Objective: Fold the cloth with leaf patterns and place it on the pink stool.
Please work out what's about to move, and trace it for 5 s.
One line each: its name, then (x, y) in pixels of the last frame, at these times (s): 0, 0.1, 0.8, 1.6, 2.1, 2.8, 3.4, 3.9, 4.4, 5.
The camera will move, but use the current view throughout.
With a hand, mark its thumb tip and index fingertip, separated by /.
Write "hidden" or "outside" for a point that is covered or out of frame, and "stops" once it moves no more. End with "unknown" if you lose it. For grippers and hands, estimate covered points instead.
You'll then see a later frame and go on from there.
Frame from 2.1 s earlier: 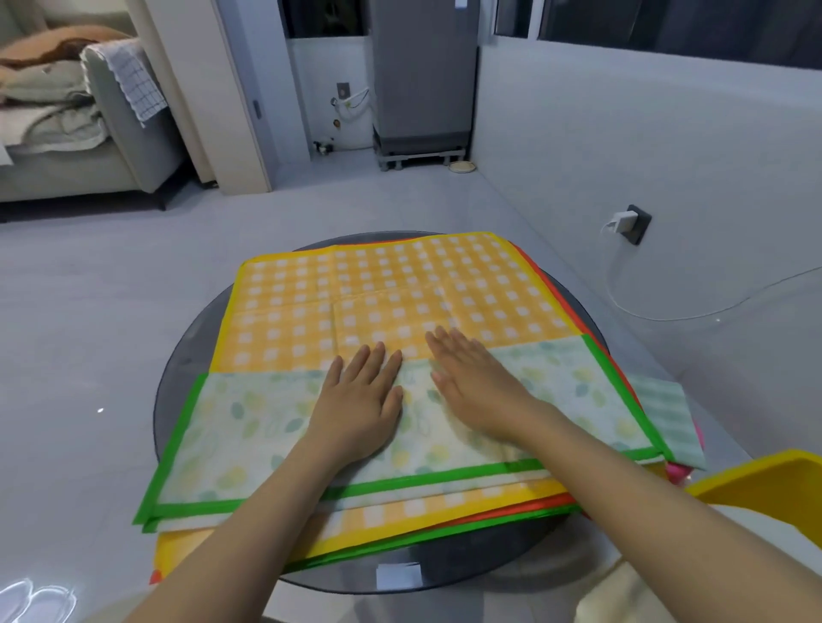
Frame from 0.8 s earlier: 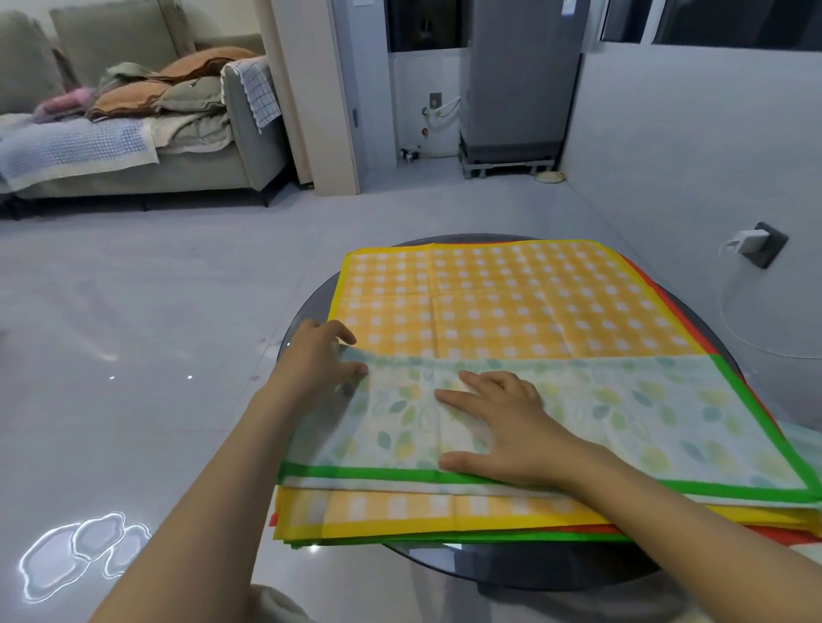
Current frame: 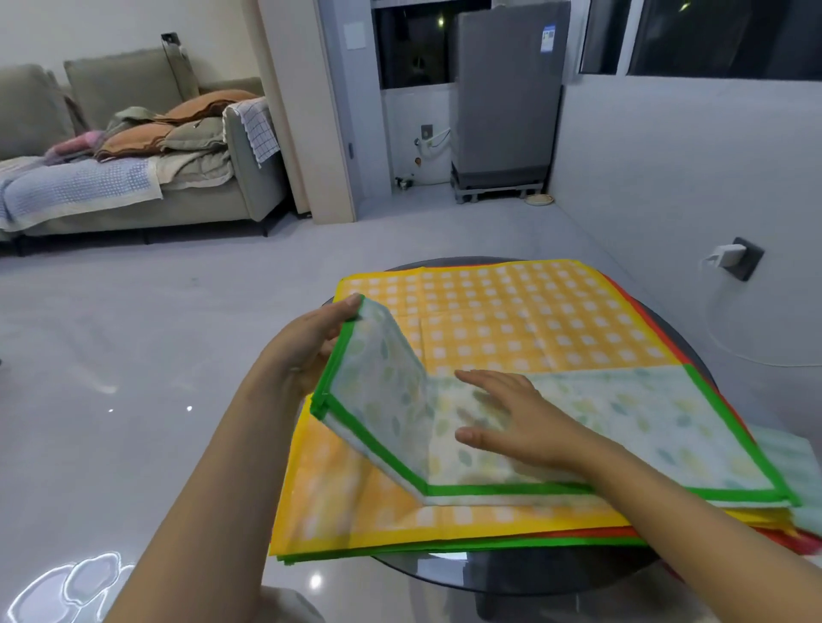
leaf-patterned cloth with green trim: (495, 430) (497, 433) (567, 437) (559, 422) (566, 410) (577, 407) (573, 408) (568, 406) (575, 396) (599, 442)
left hand: (371, 299)/(373, 322) (395, 288)/(393, 317) (535, 358)/(512, 356) (515, 389)/(504, 376) (544, 410)/(528, 380) (552, 427)/(540, 379) (530, 365)/(521, 376) (515, 347)/(505, 369) (507, 337)/(513, 357) (498, 346)/(519, 377)
right hand: (451, 432)/(451, 365) (476, 404)/(473, 354) (564, 374)/(555, 370) (586, 411)/(557, 370) (598, 382)/(564, 373) (622, 426)/(623, 385) (616, 374)/(623, 366) (620, 362)/(627, 377) (636, 354)/(633, 361) (647, 370)/(637, 372)

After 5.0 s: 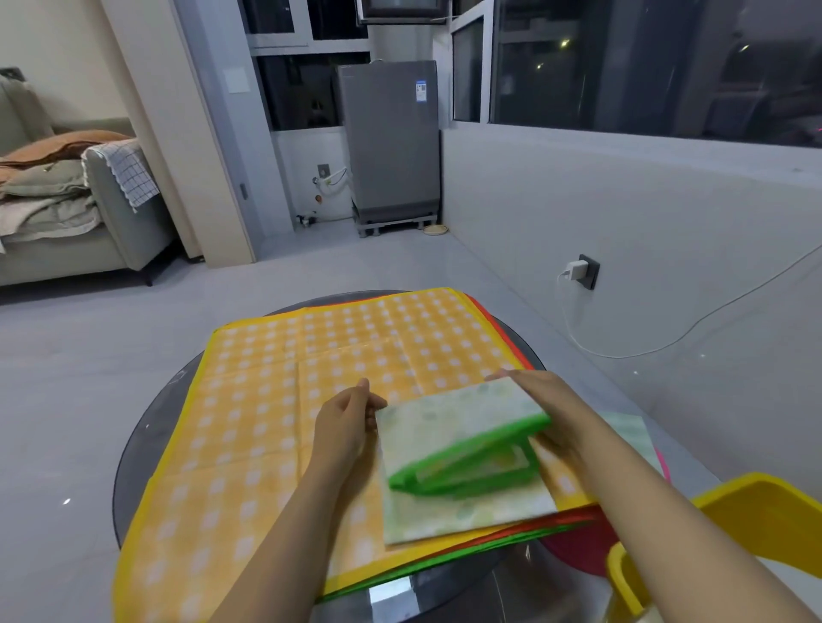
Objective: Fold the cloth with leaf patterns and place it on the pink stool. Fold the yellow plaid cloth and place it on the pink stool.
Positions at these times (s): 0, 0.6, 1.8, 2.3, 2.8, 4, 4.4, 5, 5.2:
leaf-patterned cloth with green trim: (460, 456) (461, 465) (450, 462) (475, 452) (580, 343) (607, 445) (605, 446) (628, 449) (628, 449)
left hand: (364, 379)/(385, 407) (393, 398)/(385, 422) (408, 422)/(359, 404) (408, 380)/(399, 389) (520, 276)/(515, 283) (570, 462)/(566, 441) (561, 464)/(564, 448) (633, 396)/(622, 376) (623, 356)/(617, 332)
right hand: (493, 382)/(485, 385) (495, 409)/(472, 399) (477, 412)/(505, 383) (513, 382)/(528, 382) (657, 286)/(652, 294) (651, 476)/(654, 458) (647, 478)/(650, 461) (661, 397)/(660, 379) (646, 346)/(642, 323)

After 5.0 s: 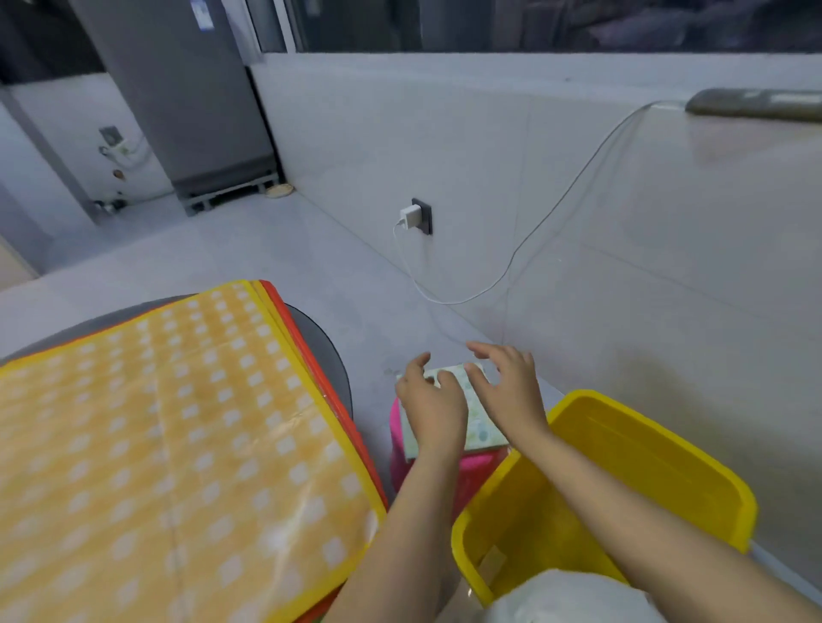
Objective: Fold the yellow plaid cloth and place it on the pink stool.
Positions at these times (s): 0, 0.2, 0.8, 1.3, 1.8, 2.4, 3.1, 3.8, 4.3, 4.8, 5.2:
yellow plaid cloth: (141, 456) (141, 456) (141, 456) (141, 456) (151, 457) (119, 483) (167, 460) (138, 470) stops
left hand: (438, 373)/(429, 350) (391, 350)/(385, 318) outside/(20, 601) outside outside outside outside (25, 587)/(10, 526) (32, 590)/(22, 528) (32, 590)/(22, 528) (8, 600)/(0, 536)
right hand: (467, 364)/(466, 343) (415, 330)/(409, 302) outside/(61, 590) outside outside outside (101, 437)/(113, 430) (49, 570)/(59, 508) (181, 497)/(186, 440) (183, 481)/(193, 425) (72, 555)/(76, 495)

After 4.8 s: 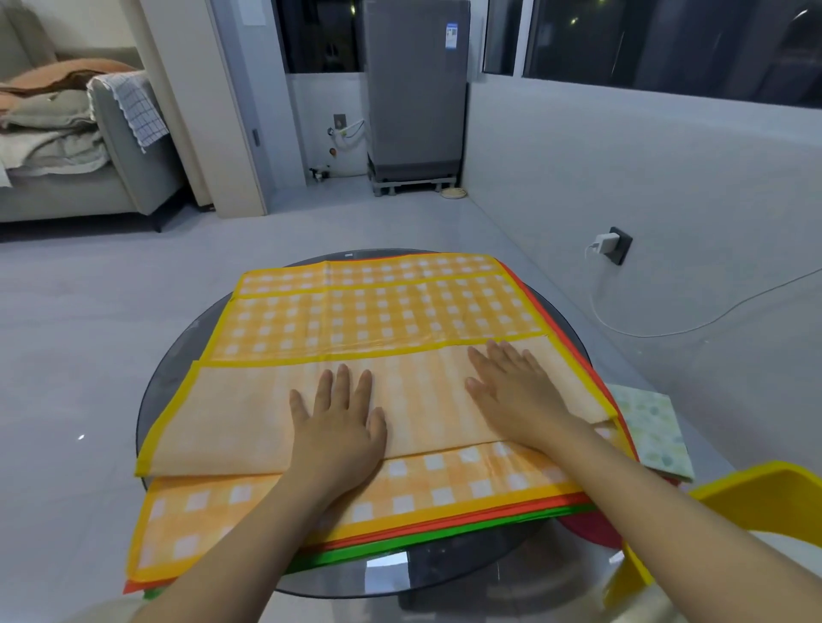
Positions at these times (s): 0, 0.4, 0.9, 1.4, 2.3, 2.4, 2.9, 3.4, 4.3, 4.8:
yellow plaid cloth: (392, 366) (392, 366) (392, 366) (392, 366) (383, 389) (384, 391) (382, 370) (384, 406) (397, 419) (399, 422)
left hand: (376, 401)/(365, 363) (363, 401)/(354, 362) (273, 414)/(266, 375) (313, 362)/(308, 350) (342, 288)/(340, 290) (340, 285)/(339, 287) (321, 259)/(316, 264) (322, 445)/(318, 446) (368, 396)/(373, 384) (393, 384)/(386, 351)
right hand: (469, 374)/(471, 340) (395, 392)/(391, 357) (396, 393)/(390, 357) (390, 345)/(384, 320) (405, 282)/(408, 284) (406, 280)/(409, 284) (417, 251)/(425, 254) (428, 426)/(442, 424) (435, 458)/(427, 436) (425, 432)/(423, 422)

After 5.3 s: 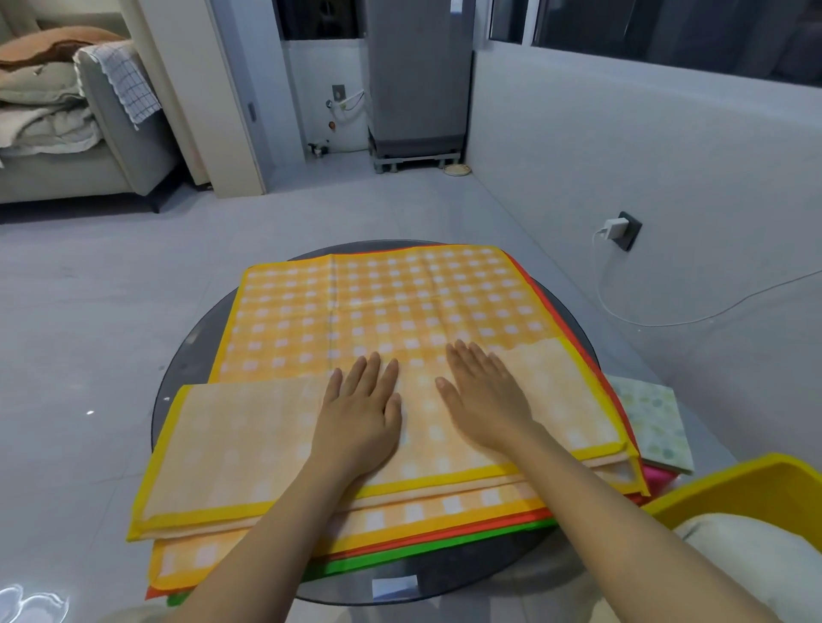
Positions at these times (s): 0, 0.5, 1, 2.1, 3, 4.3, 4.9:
yellow plaid cloth: (417, 430) (417, 430) (417, 430) (410, 428) (406, 431) (476, 419) (464, 406)
left hand: (394, 389)/(393, 351) (397, 388)/(393, 350) (387, 389)/(385, 353) (221, 413)/(189, 387) (188, 387)/(186, 361) (425, 363)/(417, 355) (419, 399)/(400, 374)
right hand: (440, 375)/(449, 340) (503, 360)/(520, 327) (399, 381)/(399, 347) (313, 446)/(318, 394) (305, 483)/(312, 398) (445, 428)/(450, 378) (495, 391)/(476, 348)

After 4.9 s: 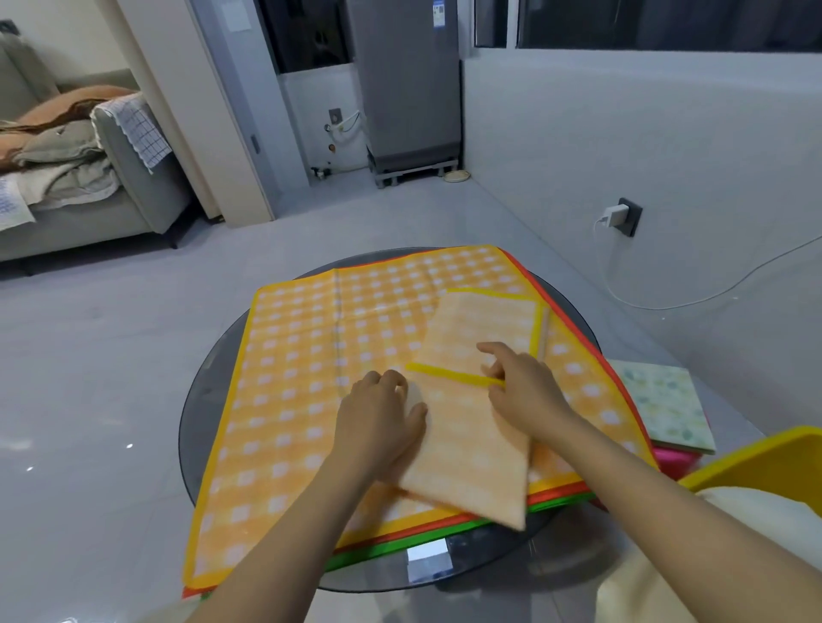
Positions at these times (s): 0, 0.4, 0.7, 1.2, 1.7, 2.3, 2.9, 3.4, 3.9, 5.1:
yellow plaid cloth: (465, 398) (470, 393) (472, 392) (472, 392) (477, 394) (482, 392) (481, 379) (490, 432) stops
left hand: (423, 396)/(404, 374) (450, 410)/(433, 372) (458, 419)/(448, 374) (453, 418)/(434, 374) (442, 382)/(433, 382) (424, 348)/(407, 363) (394, 333)/(420, 356) (398, 349)/(424, 377) (438, 378)/(443, 363) (425, 371)/(419, 376)
right hand: (496, 382)/(475, 343) (500, 367)/(480, 355) (485, 388)/(470, 352) (507, 408)/(527, 365) (513, 386)/(510, 367) (523, 350)/(534, 359) (546, 335)/(528, 348) (533, 350)/(528, 370) (524, 371)/(507, 359) (535, 368)/(549, 359)

